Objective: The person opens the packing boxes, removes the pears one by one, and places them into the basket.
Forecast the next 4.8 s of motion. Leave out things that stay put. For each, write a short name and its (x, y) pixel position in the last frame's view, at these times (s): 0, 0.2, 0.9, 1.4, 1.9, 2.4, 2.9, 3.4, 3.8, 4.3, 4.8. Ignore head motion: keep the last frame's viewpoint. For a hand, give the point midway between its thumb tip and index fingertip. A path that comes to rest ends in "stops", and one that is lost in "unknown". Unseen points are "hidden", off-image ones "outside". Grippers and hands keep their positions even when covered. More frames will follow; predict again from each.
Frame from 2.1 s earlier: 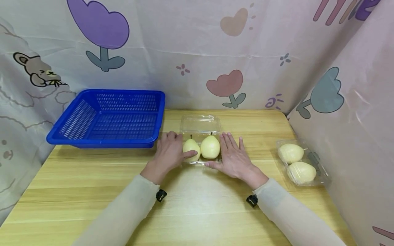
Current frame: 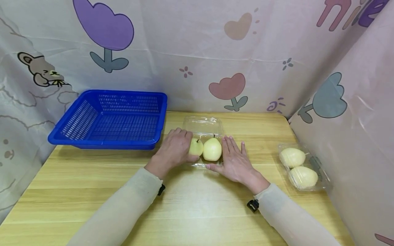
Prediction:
yellow pear: (195, 148) (194, 147) (183, 128) (144, 110) (148, 115) (147, 116) (149, 121) (147, 130) (147, 134) stops
left hand: (190, 150) (189, 150) (177, 132) (138, 112) (141, 115) (140, 117) (143, 121) (142, 131) (142, 135) (141, 135) (142, 117)

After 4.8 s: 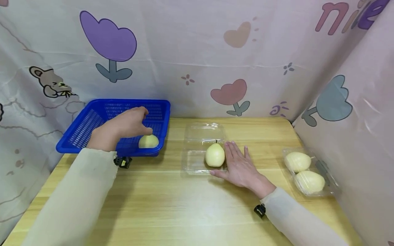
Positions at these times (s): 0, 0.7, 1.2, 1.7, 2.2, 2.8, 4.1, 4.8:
yellow pear: (215, 155) (215, 155) (215, 154) (216, 158) (213, 157) (204, 147) (151, 119) (152, 125)
left hand: (145, 123) (203, 145) (209, 155) (213, 159) (209, 158) (199, 148) (144, 119) (147, 125)

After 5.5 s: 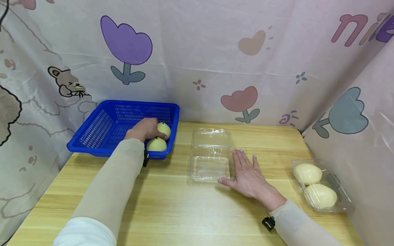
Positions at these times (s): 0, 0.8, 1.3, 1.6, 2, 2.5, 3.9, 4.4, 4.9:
clear plastic clamshell box: hidden (211, 156) hidden hidden hidden (213, 155) hidden hidden (229, 150)
left hand: (157, 134) (154, 128) (158, 118) (170, 121) (189, 138) (203, 159) (190, 154) (180, 155) (195, 159)

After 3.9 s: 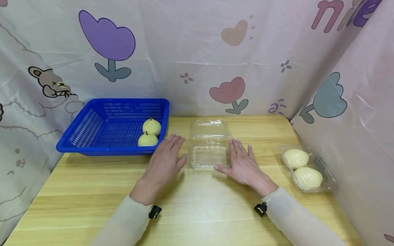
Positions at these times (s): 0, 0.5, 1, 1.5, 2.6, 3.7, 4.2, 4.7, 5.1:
clear plastic clamshell box: hidden hidden (219, 142) (226, 141) (250, 137) (264, 133) stops
left hand: (180, 147) (170, 149) (186, 153) (205, 160) (213, 157) (190, 167) (181, 176) (180, 180) (184, 180)

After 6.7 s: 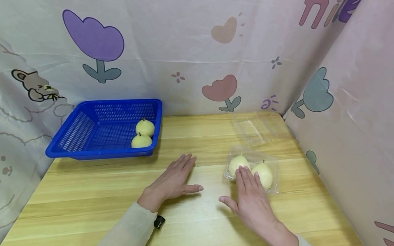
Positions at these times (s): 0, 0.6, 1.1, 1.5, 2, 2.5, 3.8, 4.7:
closed clear plastic box with two pears: (251, 171) (229, 168) (228, 168) (220, 167) (205, 165) (200, 165) (196, 161) (196, 160)
left hand: (195, 174) (208, 171) (210, 171) (202, 170) (186, 170) (181, 171) (189, 183) (203, 178)
right hand: (226, 186) (211, 185) (243, 164) (232, 169) (215, 168) (211, 168) (209, 169) (209, 165)

